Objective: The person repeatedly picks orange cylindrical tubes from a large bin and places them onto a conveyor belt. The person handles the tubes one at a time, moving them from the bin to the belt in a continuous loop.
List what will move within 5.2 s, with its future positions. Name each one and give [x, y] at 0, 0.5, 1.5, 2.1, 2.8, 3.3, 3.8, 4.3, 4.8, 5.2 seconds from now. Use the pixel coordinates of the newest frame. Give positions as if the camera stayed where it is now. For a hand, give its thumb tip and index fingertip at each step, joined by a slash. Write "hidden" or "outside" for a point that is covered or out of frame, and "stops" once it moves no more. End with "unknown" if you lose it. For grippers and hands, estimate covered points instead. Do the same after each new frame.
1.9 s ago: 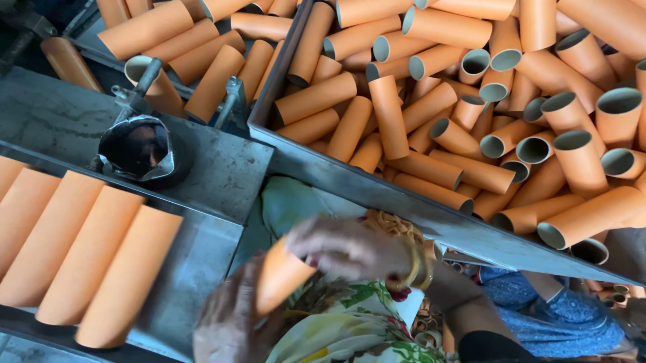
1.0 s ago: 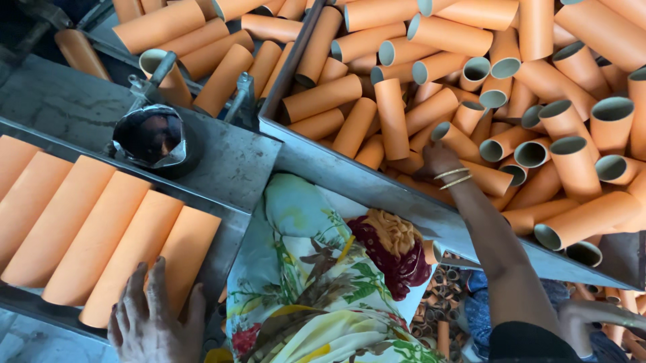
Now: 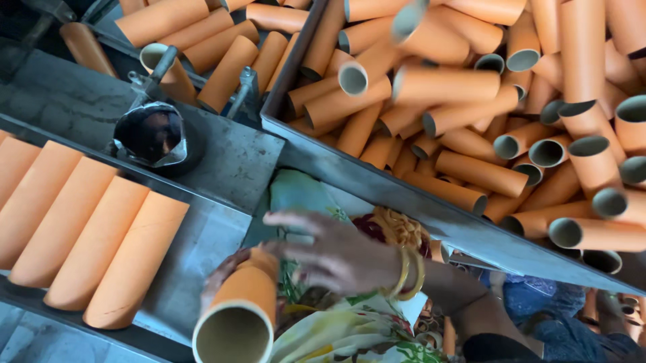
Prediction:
orange cardboard tube: [240, 308] [178, 262] [63, 246] stops
orange cardboard tube: hidden [390, 59] [299, 253] [172, 259] [23, 234] stops
orange cardboard tube: hidden hidden hidden hidden [444, 89] [260, 256] [65, 249] stops
orange cardboard tube: hidden hidden [436, 113] [429, 105] [423, 120] [320, 313] [315, 267] [197, 264] [186, 259] [113, 264]
orange cardboard tube: hidden hidden hidden hidden hidden hidden hidden hidden [342, 108] [419, 158]
left hand: [287, 303]/[241, 254] [191, 279]/[143, 258] [290, 288]/[255, 245] [181, 291]/[139, 272] [208, 282]/[169, 259] [254, 295]/[219, 250] [273, 308]/[234, 259] [203, 301]/[154, 268] [204, 286]/[163, 259] [281, 287]/[245, 246]
right hand: [287, 276]/[262, 240] [382, 105]/[394, 65] [344, 263]/[342, 262] [416, 100]/[449, 61] [407, 143]/[439, 103] [332, 334]/[302, 279] [319, 312]/[308, 236] [370, 165]/[375, 137] [397, 155]/[394, 137] [442, 178]/[458, 173]

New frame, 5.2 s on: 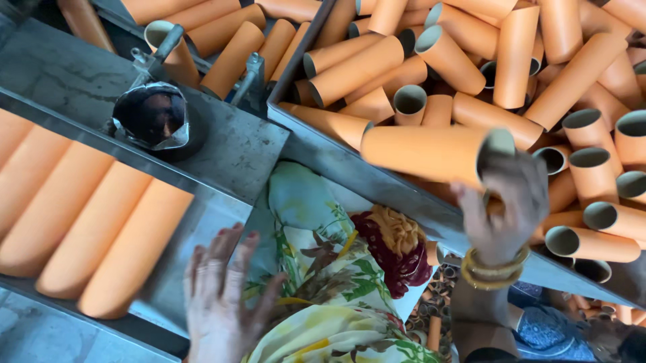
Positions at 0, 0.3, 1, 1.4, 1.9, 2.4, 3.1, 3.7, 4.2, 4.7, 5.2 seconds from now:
orange cardboard tube: [434, 154] [311, 258] [191, 237] [65, 229] stops
orange cardboard tube: hidden hidden hidden [413, 94] [298, 258] [163, 269] [108, 244] stops
orange cardboard tube: hidden hidden hidden [448, 125] [334, 227] [330, 227] [187, 248] [126, 275] stops
orange cardboard tube: hidden hidden hidden hidden hidden hidden [351, 139] [389, 147] [211, 260] [180, 262] [158, 269]
orange cardboard tube: hidden hidden hidden hidden hidden hidden hidden hidden hidden [346, 53] [358, 47]
orange cardboard tube: hidden hidden hidden hidden hidden hidden hidden hidden hidden [369, 69] [380, 87]
left hand: [280, 278]/[248, 234] [295, 285]/[271, 233] [194, 270]/[155, 245] [213, 286]/[174, 263] [256, 292]/[247, 254] [224, 297]/[173, 264] [199, 280]/[151, 247] [279, 281]/[249, 242] [223, 292]/[185, 253] [197, 292]/[163, 264] [194, 291]/[153, 267]
right hand: [450, 177]/[468, 173] [349, 269]/[354, 245] [391, 122]/[395, 106] [421, 136]/[430, 131] [358, 248]/[361, 240] [354, 243]/[357, 242] [369, 153]/[369, 119] [423, 177]/[454, 149] [312, 119]/[302, 96] [317, 92]/[316, 87] [413, 45]/[403, 35]

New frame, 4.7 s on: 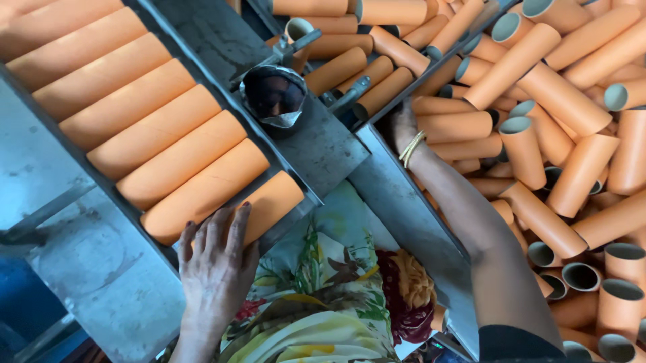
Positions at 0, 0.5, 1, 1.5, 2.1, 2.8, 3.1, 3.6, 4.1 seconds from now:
orange cardboard tube: [260, 210] [246, 206] [204, 200] [164, 159] stops
orange cardboard tube: [439, 106] [462, 106] [352, 205] [230, 218] [242, 207] [157, 140] stops
orange cardboard tube: hidden [458, 97] [297, 225] [258, 247] [306, 250] [233, 216] [241, 214] [231, 214] [221, 185]
orange cardboard tube: [452, 127] [464, 144] [363, 254] [294, 264] [348, 273] [306, 235] [336, 251] [272, 242] [266, 210]
left hand: [252, 243]/[243, 205] [255, 240]/[239, 203] [231, 244]/[209, 212] [194, 247]/[188, 223] [241, 242]/[223, 196] [225, 240]/[193, 205] [243, 249]/[225, 203] [252, 256]/[219, 212] [253, 242]/[230, 204]
right hand: [399, 126]/[398, 122] [515, 123]/[510, 111] [395, 219]/[394, 196] [332, 226]/[321, 185] [390, 251]/[383, 225] [343, 203]/[343, 193] [374, 216]/[375, 211] [314, 198]/[314, 185] [454, 148]/[470, 129]

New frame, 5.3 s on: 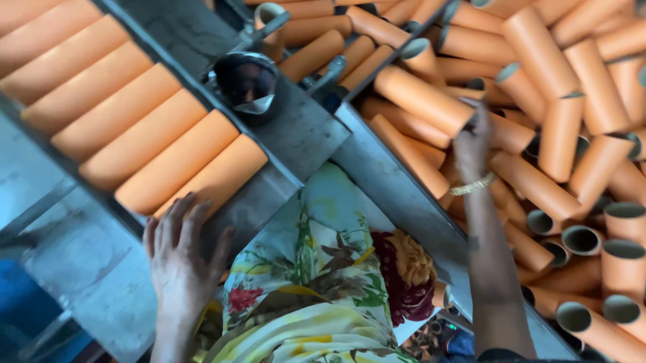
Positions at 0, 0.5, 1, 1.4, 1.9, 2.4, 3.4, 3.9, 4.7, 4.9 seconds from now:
orange cardboard tube: [214, 182] [127, 201] [127, 201] [127, 201] [127, 201] [127, 201] [127, 201] [127, 201] hidden hidden
orange cardboard tube: hidden [305, 209] [218, 282] [210, 262] [216, 229] [183, 186] [121, 103] stops
orange cardboard tube: [424, 101] [411, 142] [214, 189] [205, 174] [239, 136] [246, 215] [136, 137] stops
orange cardboard tube: hidden [400, 204] [236, 235] [227, 215] [254, 181] [278, 252] [237, 218] [168, 159] stops
orange cardboard tube: hidden hidden [376, 124] [376, 124] [376, 124] [376, 124] [376, 124] [385, 110] [387, 186] [327, 218]
left hand: [229, 233]/[204, 202] [210, 241]/[187, 213] [158, 268]/[153, 230] [231, 264]/[120, 236] [222, 253]/[172, 213] [178, 234]/[140, 201] [251, 252]/[221, 204] [227, 233]/[199, 199] [300, 253]/[276, 198] [295, 256]/[287, 196]
right hand: [454, 120]/[460, 102] [458, 193]/[462, 170] [285, 202]/[282, 186] [273, 179]/[267, 169] [306, 150]/[304, 143] [323, 200]/[316, 183] [277, 179]/[266, 169] [387, 122]/[387, 84] [405, 223]/[424, 156] [356, 227]/[352, 172]

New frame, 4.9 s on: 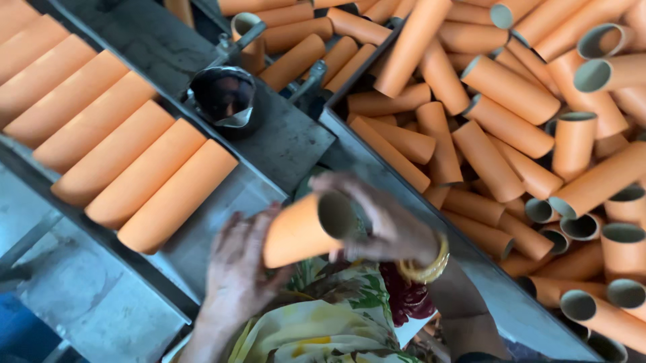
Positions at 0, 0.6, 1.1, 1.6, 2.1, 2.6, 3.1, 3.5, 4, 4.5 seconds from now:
orange cardboard tube: [308, 228] [227, 209] [176, 204] [168, 191] [168, 191] [168, 191] [168, 191] [168, 191] hidden hidden
orange cardboard tube: hidden [405, 125] [463, 121] [177, 238] [227, 198] [219, 192] [140, 129] [140, 129] [140, 129] hidden
orange cardboard tube: [390, 153] [387, 137] [435, 144] [212, 266] [251, 229] [252, 217] [169, 153] [169, 153] [169, 153] hidden
orange cardboard tube: hidden hidden hidden hidden hidden [445, 152] [460, 191] [279, 231] [223, 217] [212, 218]
orange cardboard tube: hidden hidden hidden hidden hidden [406, 102] [406, 102] [406, 102] [406, 102] [415, 114]
orange cardboard tube: hidden hidden hidden hidden hidden [419, 125] [419, 125] [419, 125] [419, 125] [432, 144]
left hand: [287, 265]/[271, 207] [221, 243]/[195, 208] [214, 244]/[184, 216] [212, 282]/[176, 236] [245, 269]/[210, 223] [239, 257]/[205, 212] [283, 265]/[260, 221] [266, 269]/[249, 216] [244, 251]/[216, 216] [237, 255]/[201, 225]
right hand: [341, 233]/[332, 179] [428, 163]/[420, 137] [490, 157]/[495, 147] [278, 212]/[276, 199] [378, 151]/[379, 136] [437, 173]/[461, 136] [490, 221]/[528, 187] [376, 193]/[384, 147] [422, 115]/[434, 103] [462, 134]/[482, 125]

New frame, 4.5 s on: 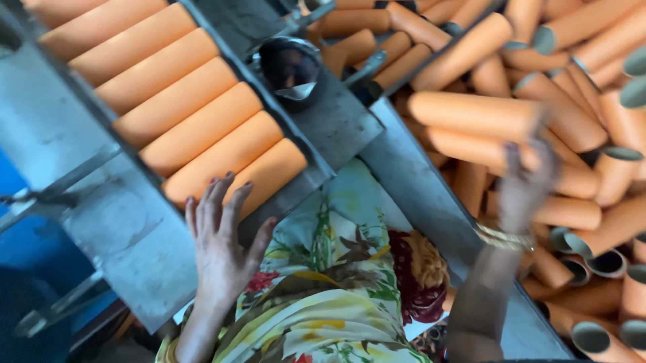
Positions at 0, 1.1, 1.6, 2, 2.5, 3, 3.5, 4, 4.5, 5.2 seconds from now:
orange cardboard tube: [257, 182] [198, 123] [198, 123] [198, 123] [198, 123] [198, 123] [198, 123] hidden hidden hidden
orange cardboard tube: [474, 115] [258, 179] [268, 177] [257, 172] [241, 166] [198, 132] stops
orange cardboard tube: [482, 149] [322, 222] [298, 203] [299, 189] [288, 186] [279, 176] [241, 163] stops
orange cardboard tube: hidden hidden [449, 150] [449, 150] [449, 150] [456, 143] [517, 167] [323, 207] [247, 189] hidden
orange cardboard tube: hidden [479, 176] [479, 176] [479, 176] [479, 176] [481, 192] [550, 218] [383, 249] [403, 239] [276, 192]
left hand: [273, 222]/[246, 186] [249, 212]/[232, 182] [278, 232]/[255, 190] [291, 227]/[263, 179] [281, 220]/[253, 178] [277, 215]/[255, 175] [329, 246]/[319, 201] [300, 244]/[301, 187] [328, 261]/[318, 202] [268, 219]/[253, 169]
right hand: [507, 147]/[530, 141] [374, 206]/[368, 194] [339, 189]/[330, 179] [428, 136]/[432, 121] [454, 141]/[467, 139] [462, 139]/[480, 122] [537, 196]/[572, 198] [388, 222]/[404, 210] [394, 232]/[410, 226] [478, 75]/[521, 46]

